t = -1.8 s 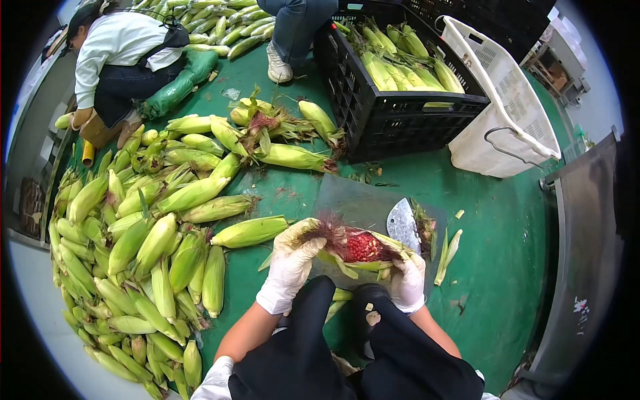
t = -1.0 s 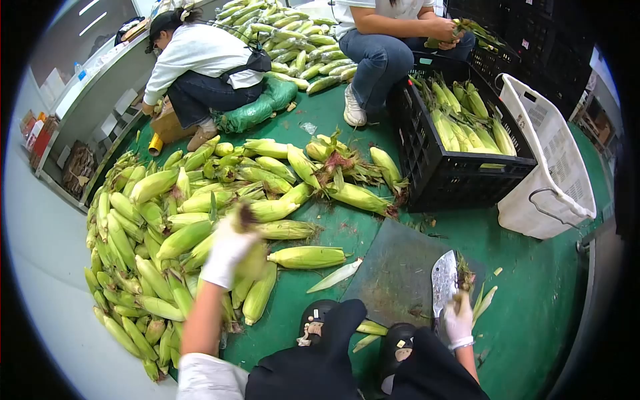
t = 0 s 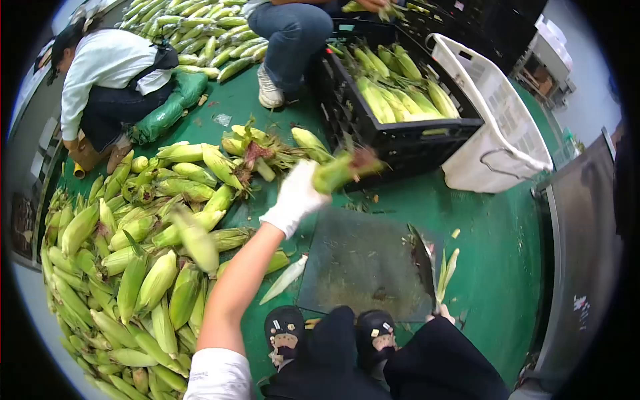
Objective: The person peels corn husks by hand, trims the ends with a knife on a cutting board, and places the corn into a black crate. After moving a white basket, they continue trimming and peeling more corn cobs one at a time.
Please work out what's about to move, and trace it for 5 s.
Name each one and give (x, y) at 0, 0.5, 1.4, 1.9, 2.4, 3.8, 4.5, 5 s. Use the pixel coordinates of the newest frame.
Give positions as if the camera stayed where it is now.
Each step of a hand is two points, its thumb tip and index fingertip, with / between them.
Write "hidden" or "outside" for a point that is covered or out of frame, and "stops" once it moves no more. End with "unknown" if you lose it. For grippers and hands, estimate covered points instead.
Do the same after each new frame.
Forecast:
cleaver knife: (424, 265) (395, 268) (386, 245) (445, 217) (431, 257) (397, 241) stops
corn cob in green husk: (336, 173) (354, 275) (357, 288) (357, 251) (335, 264) (351, 285) (352, 288) (294, 293)
left hand: (328, 197)/(316, 171) (360, 284)/(347, 272) (376, 277)/(363, 280) (345, 259)/(341, 247) (317, 268)/(314, 248) (359, 285)/(350, 266) (350, 301)/(346, 272) (282, 280)/(275, 267)
right hand: (427, 315)/(433, 312) (404, 303)/(411, 305) (401, 289)/(407, 292) (439, 270)/(438, 274) (431, 289)/(433, 292) (398, 280)/(408, 271) (363, 314)/(366, 306) (347, 303)/(350, 289)

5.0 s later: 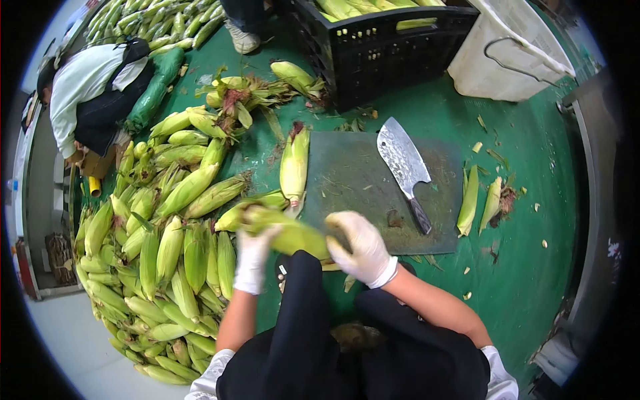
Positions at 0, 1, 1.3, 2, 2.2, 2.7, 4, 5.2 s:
cleaver knife: (403, 165) (403, 165) (398, 156) (426, 170) (424, 183) (420, 169) (415, 185) (420, 191)
corn cob with red kernels: (295, 166) (209, 217) (112, 183) (122, 192) (122, 192) (122, 192) (122, 192) hidden
corn cob in green husk: (286, 233) hidden hidden (112, 221) (112, 221) (112, 221) (112, 221) hidden
slim corn cob in green husk: hidden hidden hidden (210, 125) (295, 149) (359, 195) (235, 164) hidden
corn cob in green husk: hidden hidden hidden hidden (227, 116) (227, 116) (227, 116) (334, 159)
left hand: (265, 220)/(259, 208) (201, 233)/(206, 219) (116, 192)/(109, 196) (238, 118)/(235, 108) (322, 131)/(322, 123) (360, 208)/(351, 183) (207, 165)/(214, 159) (353, 180)/(348, 170)
right hand: (335, 239)/(334, 221) (227, 254)/(215, 217) (395, 200)/(403, 173) (434, 219)/(433, 207) (418, 237)/(419, 231) (422, 221)/(424, 229) (419, 223)/(423, 236) (417, 230)/(420, 243)

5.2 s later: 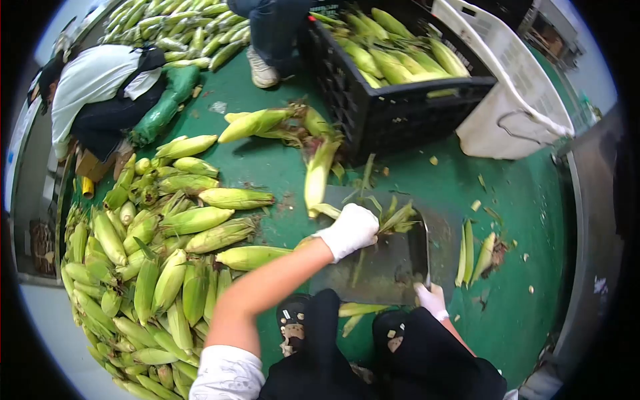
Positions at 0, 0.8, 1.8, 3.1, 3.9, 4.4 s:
cleaver knife: (421, 248) (393, 248) (495, 208) (409, 240) (375, 266) (486, 257)
corn cob in green husk: (348, 216) (357, 253) (354, 246) (358, 268) (251, 234) hidden
left hand: (367, 241)/(363, 231) (360, 271)/(348, 252) (345, 254)/(341, 234) (356, 294)/(360, 289) (259, 240)/(253, 223) (344, 257)/(334, 257)
right hand: (418, 285)/(419, 297) (406, 290)/(409, 297) (465, 274)/(460, 283) (398, 291)/(404, 288) (392, 303)/(399, 301) (468, 295)/(469, 299)

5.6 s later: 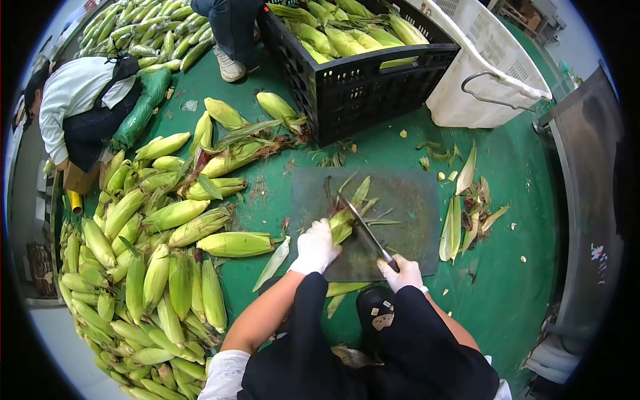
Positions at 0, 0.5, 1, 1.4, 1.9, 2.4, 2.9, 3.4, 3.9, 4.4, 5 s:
cleaver knife: (363, 226) (369, 223) (416, 190) (405, 216) (392, 212) (368, 231) (366, 233) (357, 222) (447, 159) (404, 216) (394, 196)
corn cob in pale green husk: (334, 230) (324, 239) (335, 221) (260, 219) (113, 241) stops
large corn cob in green husk: (234, 159) (234, 159) (234, 159) (234, 159) (234, 159) (296, 175) (325, 237) (323, 234) (322, 215) (305, 229) (302, 238)
left hand: (336, 249)/(323, 227) (330, 251)/(319, 227) (311, 222)/(309, 214) (218, 227)/(225, 220) (197, 188)/(189, 178) (287, 185)/(286, 195) (322, 258)/(307, 238) (323, 253)/(309, 228) (307, 223)/(302, 214) (269, 231)/(287, 230) (276, 237)/(276, 233)
right hand: (381, 264)/(392, 266) (382, 258)/(388, 269) (398, 247)/(399, 254) (410, 252)/(414, 261) (405, 256)/(414, 266) (393, 276)/(401, 276) (383, 266)/(394, 268) (378, 255)/(387, 260) (414, 231)/(414, 243) (410, 254)/(419, 257) (374, 215)/(376, 208)

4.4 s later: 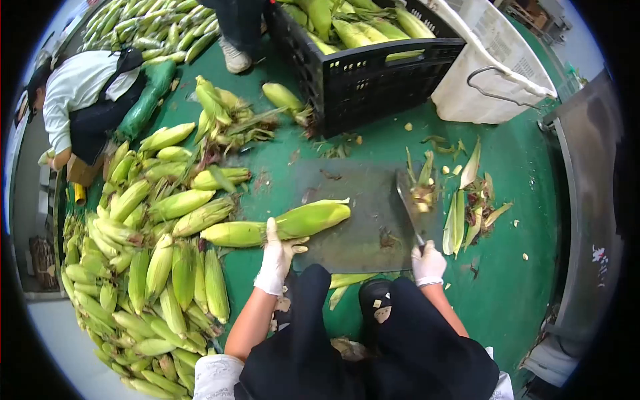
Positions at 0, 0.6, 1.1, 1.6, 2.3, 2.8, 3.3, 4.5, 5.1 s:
cleaver knife: (408, 208) (399, 187) (402, 212) (404, 211) (384, 243) (377, 219) (390, 207) (398, 206) (456, 196)
large corn cob in green husk: (309, 219) (307, 228) (142, 216) (90, 238) hidden hidden hidden hidden hidden
leafy corn cob with red silk: hidden hidden hidden (207, 134) (341, 193) (339, 207) (349, 223) (348, 210) (340, 197)
left hand: (273, 220)/(292, 220) (281, 226)/(280, 223) (123, 252)/(134, 235) (218, 145)/(202, 147) (321, 223)/(329, 224) (326, 243)/(323, 233) (332, 251)/(334, 246) (336, 255)/(350, 258) (339, 215)/(332, 190)
right hand: (413, 247)/(422, 250) (380, 206)/(381, 198) (398, 267)/(410, 255) (401, 265)/(409, 256) (380, 275)/(387, 275) (407, 268)/(418, 269) (407, 244)/(414, 249) (417, 241)/(425, 244) (450, 243)/(453, 248)

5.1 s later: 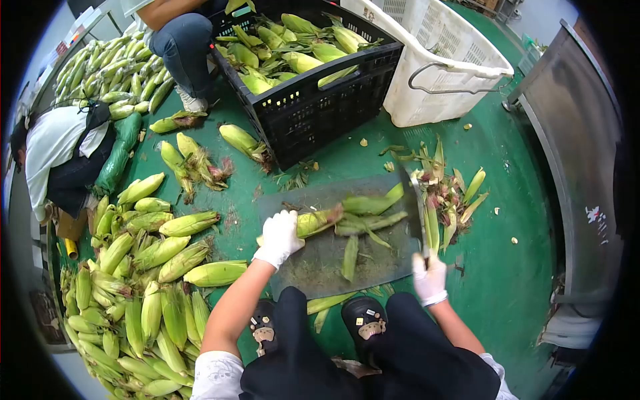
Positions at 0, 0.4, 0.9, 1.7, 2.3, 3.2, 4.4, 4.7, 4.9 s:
cleaver knife: (412, 205) (335, 198) (368, 202) (379, 210) (329, 231) (359, 204) (354, 212) (349, 212) (296, 241)
leafy corn cob with red silk: (303, 226) (303, 240) (264, 257) (115, 305) stops
corn cob in yellow-green husk: (192, 151) (192, 151) (192, 151) (188, 152) (294, 237) (296, 244) (304, 230) (265, 257) (186, 277)
left hand: (304, 244)/(293, 221) (307, 256)/(289, 230) (265, 275)/(257, 253) (207, 162)/(210, 167) (292, 286)/(279, 272) (301, 276)/(281, 267) (302, 243)/(300, 218) (249, 248)/(259, 240) (188, 267)/(180, 263)
right hand: (416, 252)/(421, 256) (360, 253)/(369, 254) (381, 247)/(388, 250) (394, 254)/(398, 259) (354, 267)/(363, 265) (373, 242)/(383, 248) (368, 243)/(374, 244) (360, 259)/(369, 264) (330, 279)/(342, 278)

